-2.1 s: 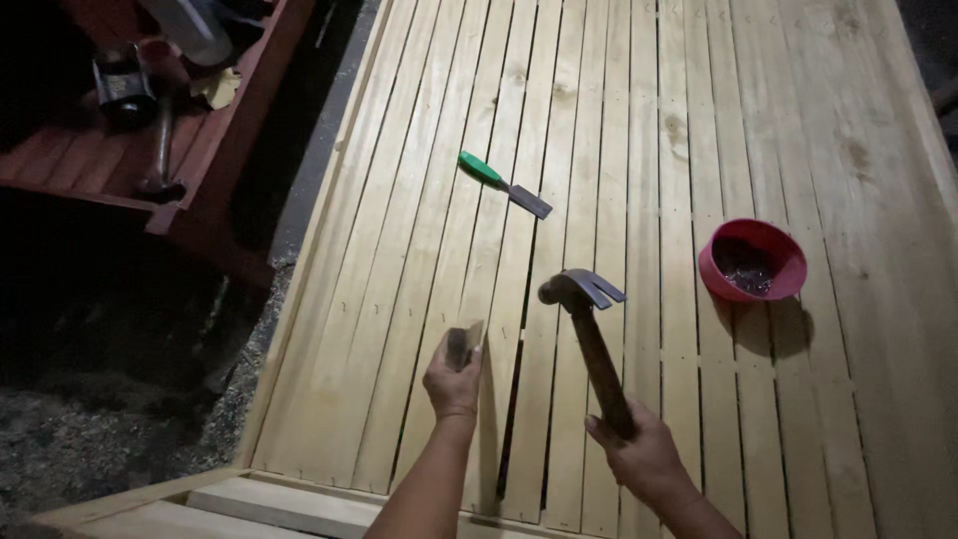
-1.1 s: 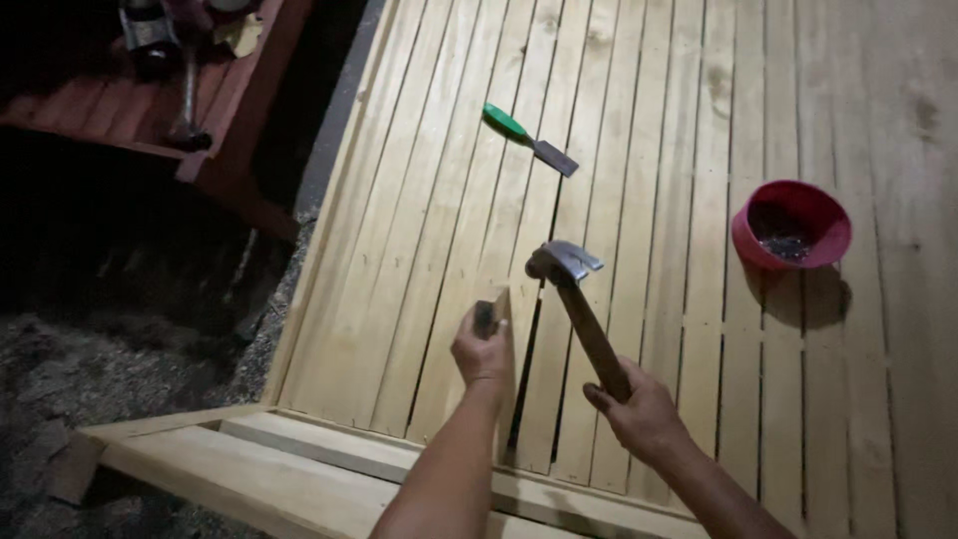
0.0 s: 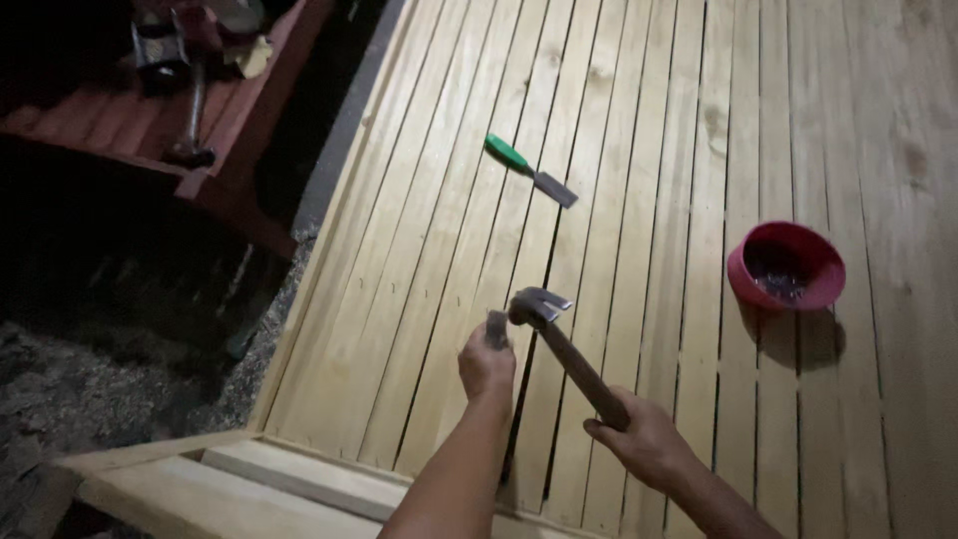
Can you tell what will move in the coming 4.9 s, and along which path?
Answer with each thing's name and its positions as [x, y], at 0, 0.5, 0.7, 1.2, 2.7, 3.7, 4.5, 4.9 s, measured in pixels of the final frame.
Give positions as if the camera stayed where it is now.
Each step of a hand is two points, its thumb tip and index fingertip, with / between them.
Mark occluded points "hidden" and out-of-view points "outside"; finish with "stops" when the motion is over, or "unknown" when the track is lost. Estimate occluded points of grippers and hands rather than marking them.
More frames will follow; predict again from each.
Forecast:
claw hammer with wooden handle: [567, 353] [587, 313] [591, 239] [551, 297] [523, 355] [530, 385] [532, 374] [525, 394]
small wooden wedge block: [497, 328] [498, 336] [500, 335] [497, 336] [480, 349] [475, 363] [477, 356] [473, 352]
left hand: [505, 331]/[494, 322] [508, 341]/[499, 334] [507, 336]/[498, 331] [500, 342]/[495, 335] [482, 345]/[484, 339] [484, 356]/[480, 344] [474, 352]/[472, 346] [463, 347]/[465, 334]
right hand: [584, 423]/[594, 406] [592, 372]/[604, 361] [573, 291]/[586, 297] [543, 331]/[553, 326] [552, 406]/[565, 397] [565, 421]/[579, 422] [567, 411]/[574, 407] [555, 429]/[575, 431]

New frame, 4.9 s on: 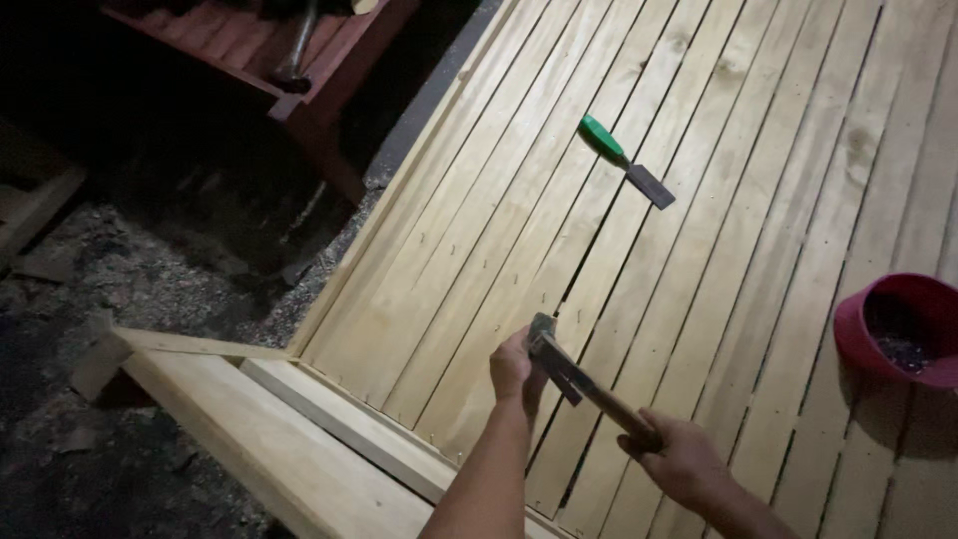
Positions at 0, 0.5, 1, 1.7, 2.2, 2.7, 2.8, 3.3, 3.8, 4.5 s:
claw hammer with wooden handle: [588, 391] [651, 376] [650, 371] [610, 370] [651, 369] [594, 391] [606, 385] [578, 404] [611, 392] [649, 391]
left hand: [532, 323]/[535, 309] [546, 339]/[535, 324] [550, 344]/[539, 324] [548, 342]/[538, 326] [554, 346]/[547, 325] [546, 327]/[544, 319] [551, 344]/[547, 333] [559, 339]/[555, 329] [561, 352]/[543, 328] [564, 357]/[549, 335]
right hand: [616, 439]/[639, 448] [619, 417]/[635, 420] [622, 416]/[641, 413] [619, 421]/[630, 402] [621, 412]/[636, 393] [611, 447]/[629, 451] [615, 440]/[629, 432] [612, 453]/[628, 454] [618, 440]/[634, 446] [644, 446]/[657, 437]

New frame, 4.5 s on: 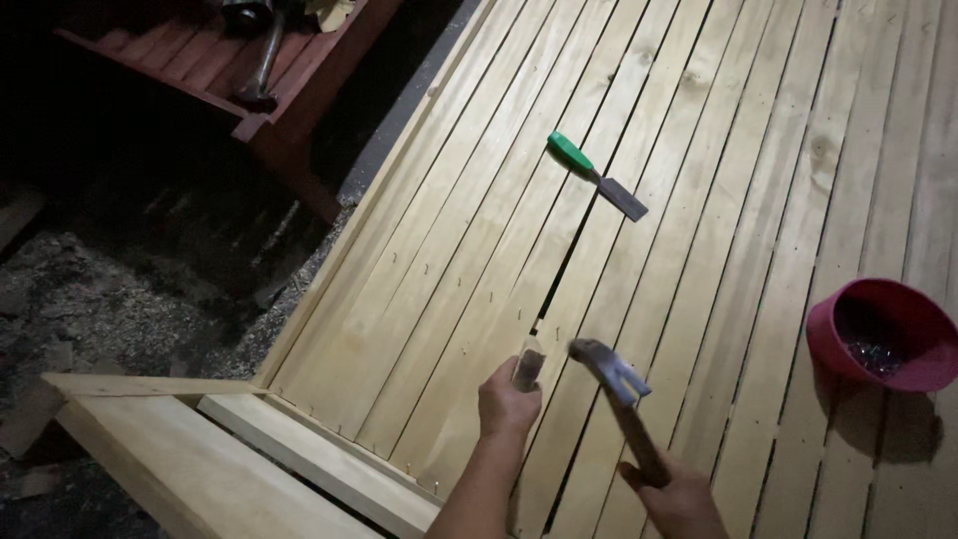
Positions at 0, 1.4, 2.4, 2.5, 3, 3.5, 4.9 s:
claw hammer with wooden handle: [626, 413] [627, 370] [616, 364] [590, 378] [615, 361] [636, 331] [590, 340]
small wooden wedge block: [528, 365] [540, 343] [530, 338] stops
left hand: [537, 382]/[522, 359] [548, 352]/[533, 329] [542, 351]/[522, 326] [540, 352]/[522, 327] [539, 354]/[519, 330] [526, 353]/[521, 338] [530, 357]/[523, 342]
right hand: [622, 473]/[636, 461] [616, 427]/[632, 418] [609, 417]/[627, 419] [609, 436]/[618, 430] [599, 422]/[620, 428] [624, 392]/[639, 392] [574, 383]/[590, 393]

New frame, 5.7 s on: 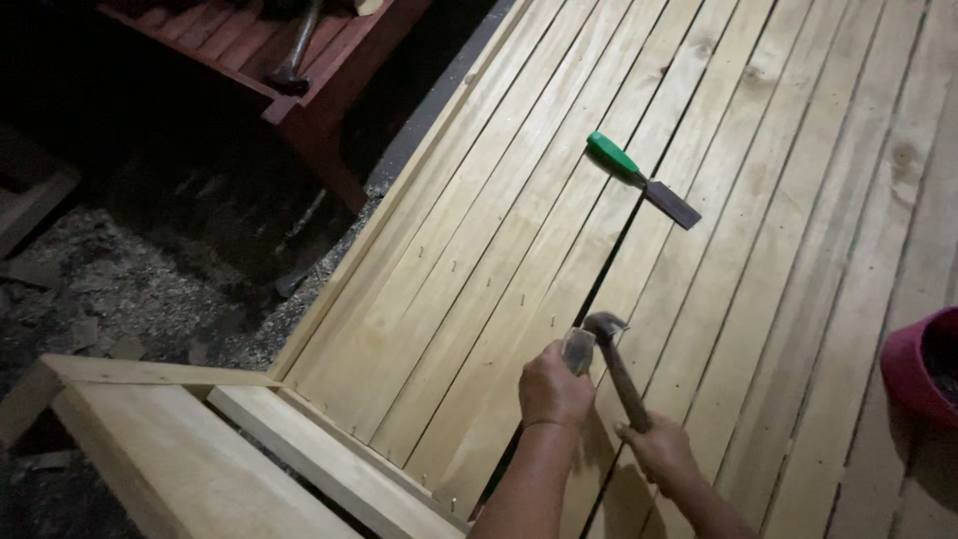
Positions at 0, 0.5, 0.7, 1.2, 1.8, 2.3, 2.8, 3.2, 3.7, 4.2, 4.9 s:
claw hammer with wooden handle: [618, 374] [652, 409] [651, 411] [643, 398] [636, 405] [665, 370] [666, 374] [647, 348] [638, 362] [622, 397] [641, 453]
small wooden wedge block: [578, 352] [575, 344] [595, 359] [610, 374] [526, 325] [531, 315] [528, 313] [532, 316] [527, 315] [539, 335] [490, 377]
left hand: [582, 372]/[571, 352] [573, 368]/[551, 330] [595, 379]/[578, 328] [597, 381]/[592, 343] [522, 339]/[525, 305] [526, 324]/[526, 295] [532, 328]/[524, 301] [530, 328]/[529, 302] [528, 328]/[522, 298] [546, 338]/[534, 313] [502, 387]/[496, 393]
right hand: [613, 424]/[630, 430] [633, 454]/[648, 472] [632, 458]/[649, 479] [630, 451]/[641, 458] [618, 447]/[636, 465] [616, 395]/[633, 410] [622, 407]/[644, 422] [619, 387]/[639, 402] [612, 410]/[630, 421] [582, 419]/[600, 443] [587, 504]/outside

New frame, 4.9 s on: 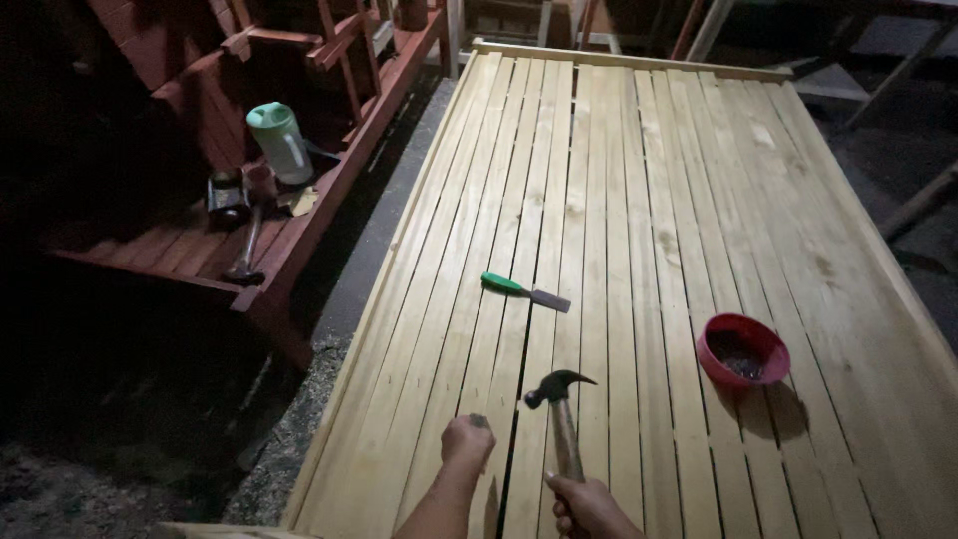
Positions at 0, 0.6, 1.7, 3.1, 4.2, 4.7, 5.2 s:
claw hammer with wooden handle: [564, 434] [570, 436] [548, 417] [512, 397] [562, 409] [549, 408] [529, 384]
small wooden wedge block: [477, 422] [469, 427] [480, 424] [402, 412] [488, 400] [475, 395] [462, 380]
left hand: [486, 424]/[483, 432] [480, 426]/[469, 422] [491, 423]/[476, 418] [409, 407]/[405, 411] [494, 403]/[479, 391] [464, 392]/[457, 386] [461, 374]/[442, 373]
right hand: [549, 474]/[561, 491] [554, 484]/[570, 492] [538, 463]/[556, 476] [490, 434]/[501, 452] [556, 444]/[566, 453] [550, 446]/[562, 453] [531, 424]/[545, 431]

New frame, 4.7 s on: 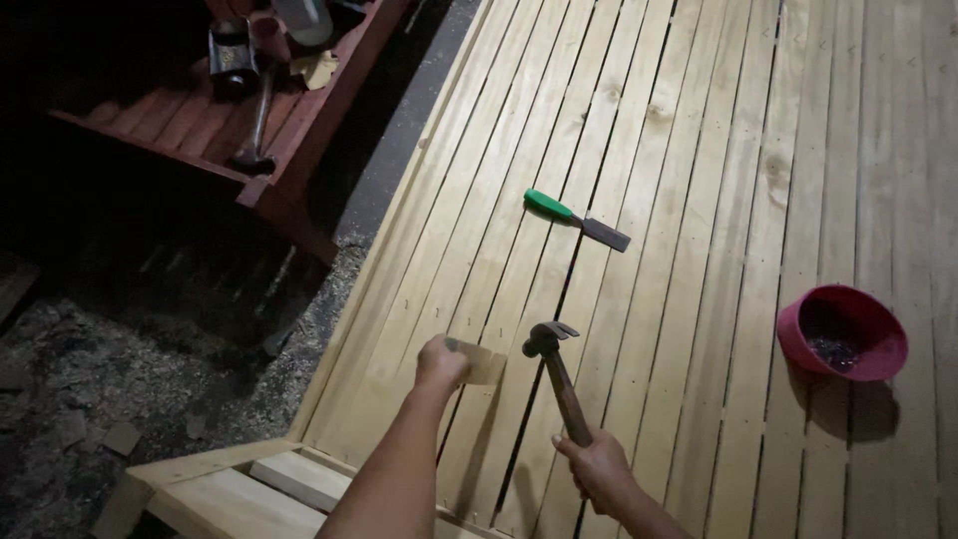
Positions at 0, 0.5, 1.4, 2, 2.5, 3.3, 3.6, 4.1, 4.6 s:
claw hammer with wooden handle: [564, 391] [543, 365] [507, 317] [517, 365] [523, 374] [528, 371] [531, 372] [554, 363] [597, 367]
small wooden wedge block: [476, 362] [462, 345] [460, 332] [467, 346] [475, 353] [484, 354] [484, 354] [502, 353] [526, 374]
left hand: [463, 359]/[457, 348] [461, 337]/[440, 331] [471, 336]/[457, 331] [480, 341]/[470, 342] [497, 350]/[487, 355] [502, 358]/[486, 352] [504, 356]/[491, 351] [514, 369]/[499, 359] [528, 390]/[527, 374]
right hand: [556, 438]/[570, 448] [536, 416]/[553, 425] [508, 385]/[521, 371] [529, 416]/[543, 404] [537, 428]/[550, 417] [539, 428]/[555, 421] [546, 423]/[559, 415] [559, 417]/[569, 408] [591, 421]/[607, 421]

